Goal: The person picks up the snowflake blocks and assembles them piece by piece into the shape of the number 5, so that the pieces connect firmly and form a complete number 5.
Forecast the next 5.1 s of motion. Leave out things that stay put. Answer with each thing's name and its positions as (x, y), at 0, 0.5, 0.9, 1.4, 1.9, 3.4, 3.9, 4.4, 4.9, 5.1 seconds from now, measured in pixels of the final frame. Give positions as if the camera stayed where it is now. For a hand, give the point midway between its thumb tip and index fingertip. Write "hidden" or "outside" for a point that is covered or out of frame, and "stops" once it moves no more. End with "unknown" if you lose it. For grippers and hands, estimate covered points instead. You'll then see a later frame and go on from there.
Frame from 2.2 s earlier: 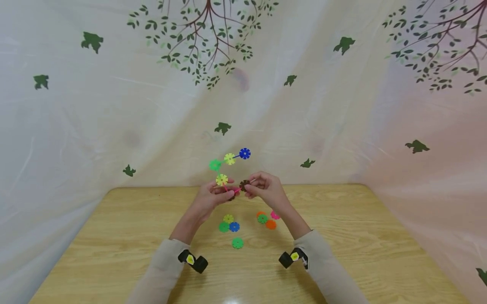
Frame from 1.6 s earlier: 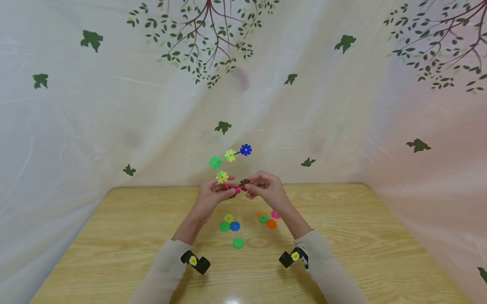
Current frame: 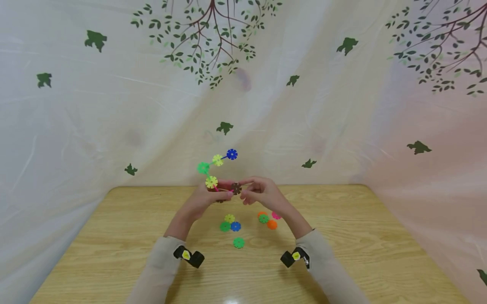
green snowflake block: (239, 242) (239, 242) (239, 242) (239, 243) (241, 241) (243, 187) stops
right hand: (241, 188) (238, 221) (238, 238) (239, 244) (241, 243) (244, 186) stops

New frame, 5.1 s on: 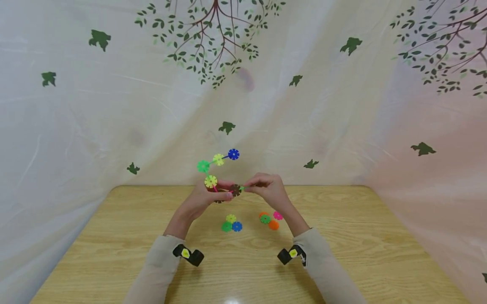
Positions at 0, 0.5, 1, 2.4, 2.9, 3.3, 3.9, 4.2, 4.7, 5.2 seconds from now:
multicolored snowflake block chain: (211, 182) (211, 181) (210, 177) (208, 178) (204, 176) stops
brown snowflake block: (236, 190) (237, 190) (234, 188) (230, 189) (228, 186) stops
green snowflake block: (243, 188) (243, 188) (241, 188) (238, 188) (235, 185) stops
orange snowflake block: (273, 225) (273, 225) (273, 225) (273, 225) (273, 225) (273, 225) (274, 225) (274, 226) (272, 221) (263, 205)
left hand: (234, 190) (235, 189) (234, 186) (232, 188) (228, 185) stops
right hand: (245, 187) (246, 187) (243, 188) (246, 193) (268, 214) (275, 225) (276, 226) (277, 226) (273, 218) (263, 202)

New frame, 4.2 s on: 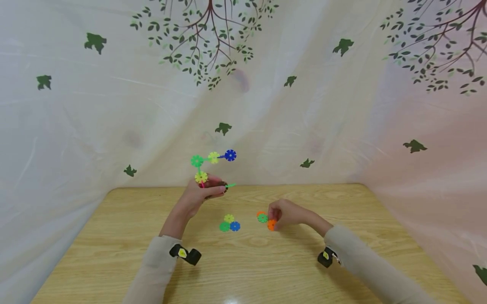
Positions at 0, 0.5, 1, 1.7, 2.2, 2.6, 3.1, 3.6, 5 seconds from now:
multicolored snowflake block chain: (201, 177) (200, 177) (199, 176) (199, 176) (200, 175) (201, 176) (205, 178) (207, 180) (210, 182)
orange snowflake block: (272, 225) (269, 220) (261, 204) (247, 192) (242, 189) (244, 183) (244, 183) (244, 185) (245, 187)
left hand: (225, 185) (224, 185) (223, 184) (222, 182) (223, 180) (224, 183) (227, 186) (231, 190) (234, 192)
right hand: (274, 225) (271, 218) (260, 202) (248, 190) (244, 189) (246, 182) (246, 182) (244, 184) (246, 187)

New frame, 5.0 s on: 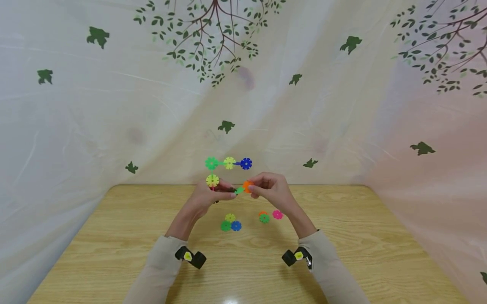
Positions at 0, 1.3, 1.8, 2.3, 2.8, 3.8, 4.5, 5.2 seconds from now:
brown snowflake block: (234, 192) (236, 191) (235, 191) (231, 185) (232, 182) (235, 182) stops
left hand: (236, 192) (237, 190) (237, 190) (231, 184) (232, 180) (234, 181) (234, 181) (229, 176)
right hand: (249, 187) (240, 191) (239, 191) (243, 184) (240, 185) (240, 186) (239, 186) (242, 183)

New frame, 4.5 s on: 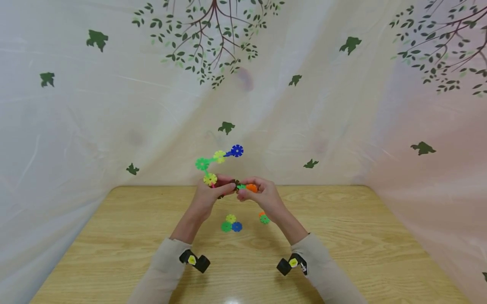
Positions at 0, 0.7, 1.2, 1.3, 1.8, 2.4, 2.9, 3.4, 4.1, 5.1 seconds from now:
multicolored snowflake block chain: (210, 179) (210, 180) (211, 187) (210, 188) (208, 191) (211, 222) (209, 235) (208, 234) (206, 238) (199, 241)
brown snowflake block: (237, 185) (237, 184) (235, 188) (233, 189) (232, 194) (231, 218) (228, 222) (227, 222) (224, 221) (218, 222)
green snowflake block: (241, 187) (245, 185) (242, 189) (241, 190) (240, 202) (239, 215) (235, 220) (234, 220) (230, 217) (223, 218)
orange snowflake block: (251, 188) (255, 185) (252, 188) (250, 190) (249, 194) (247, 211) (243, 215) (242, 215) (237, 212) (230, 212)
left hand: (235, 183) (229, 178) (221, 171) (217, 169) (212, 172) (211, 208) (204, 210) (225, 213) (226, 218) (219, 219)
right hand: (239, 188) (243, 185) (241, 189) (239, 190) (237, 196) (236, 217) (233, 222) (232, 221) (243, 212) (265, 219)

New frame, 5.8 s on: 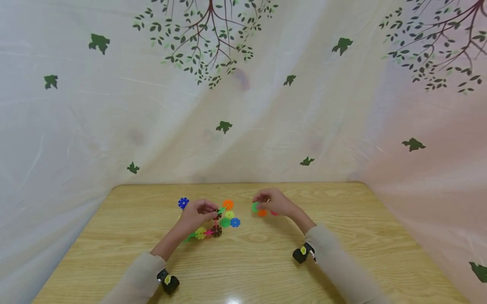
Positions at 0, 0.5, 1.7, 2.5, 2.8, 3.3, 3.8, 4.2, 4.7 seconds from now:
multicolored snowflake block chain: (200, 233) (205, 228) (210, 230) (208, 240) (201, 238) (203, 240) stops
brown snowflake block: (218, 215) (220, 208) (224, 207) (218, 216) (215, 216) stops
green snowflake block: (222, 210) (224, 204) (228, 202) hidden hidden hidden hidden hidden hidden
green snowflake block: (256, 207) (243, 195) (242, 196) (235, 202) (234, 203) stops
left hand: (218, 211) (220, 206) (227, 201) (229, 201) (229, 202) (228, 201) (227, 201) (226, 200) (223, 199)
right hand: (256, 205) (244, 196) (242, 196) (236, 202) (236, 204) (234, 203) (233, 203) (232, 203) (251, 206)

